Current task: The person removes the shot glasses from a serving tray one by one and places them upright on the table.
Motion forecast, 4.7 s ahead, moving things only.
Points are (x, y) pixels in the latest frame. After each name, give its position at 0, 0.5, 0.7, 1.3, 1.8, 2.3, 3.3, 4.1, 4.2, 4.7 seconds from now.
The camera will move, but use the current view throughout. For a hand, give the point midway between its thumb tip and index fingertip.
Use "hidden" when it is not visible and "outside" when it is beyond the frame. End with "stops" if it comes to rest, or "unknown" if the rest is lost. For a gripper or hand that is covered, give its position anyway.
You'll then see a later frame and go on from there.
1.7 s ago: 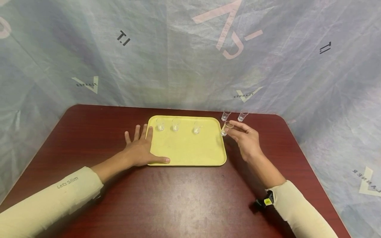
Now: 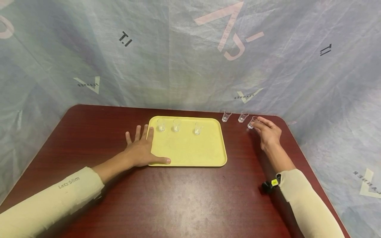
right hand: (256, 119) (256, 117) (257, 117) (258, 115) (258, 116) (259, 120) (252, 125) (233, 126) (231, 125) (225, 125)

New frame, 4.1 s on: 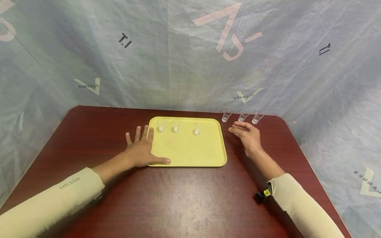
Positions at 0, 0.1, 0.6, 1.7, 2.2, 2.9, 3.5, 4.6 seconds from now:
clear shot glass: (198, 130) (198, 130) (198, 130) (198, 130) (198, 130) (198, 129) (202, 131) (215, 130)
right hand: (232, 126) (230, 125) (224, 125) (207, 126) (201, 126) (198, 127) (202, 129) (215, 126)

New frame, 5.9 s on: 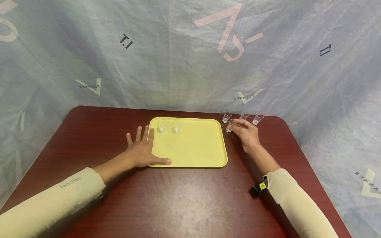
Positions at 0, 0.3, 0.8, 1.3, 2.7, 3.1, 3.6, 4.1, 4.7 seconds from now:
right hand: (231, 123) (230, 123) (229, 123) (231, 125) (222, 132) (216, 131) (207, 130) (200, 128) (192, 128)

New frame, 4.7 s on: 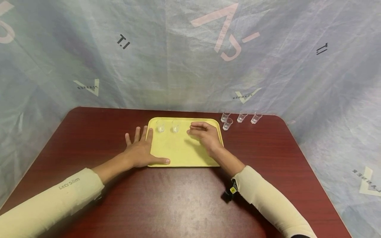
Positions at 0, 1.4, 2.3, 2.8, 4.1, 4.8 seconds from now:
clear shot glass: (175, 127) (175, 126) (176, 128) (183, 130) (202, 135) (213, 136)
right hand: (190, 128) (176, 125) (175, 127) (182, 129) (202, 134) (213, 133)

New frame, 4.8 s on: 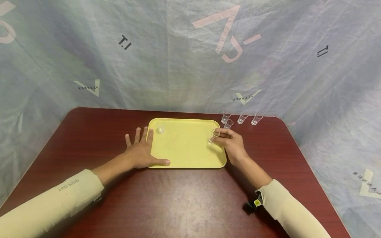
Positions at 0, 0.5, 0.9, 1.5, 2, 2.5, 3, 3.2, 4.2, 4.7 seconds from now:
clear shot glass: (214, 137) (222, 135) (227, 132) (240, 129) (243, 129) stops
right hand: (214, 134) (221, 131) (227, 128) (242, 125) (245, 125) (246, 124) (246, 124) (248, 125) (247, 132) (245, 132)

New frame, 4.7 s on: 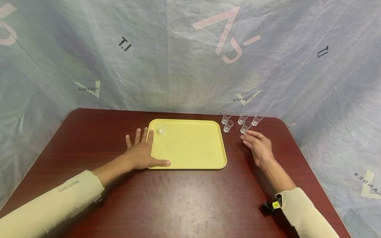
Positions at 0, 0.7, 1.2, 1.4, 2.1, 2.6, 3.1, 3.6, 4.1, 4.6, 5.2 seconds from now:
right hand: (245, 133) (237, 136) (232, 134) (229, 133) (217, 129) (208, 130) (201, 130) (191, 130) (182, 128) (173, 127) (164, 127)

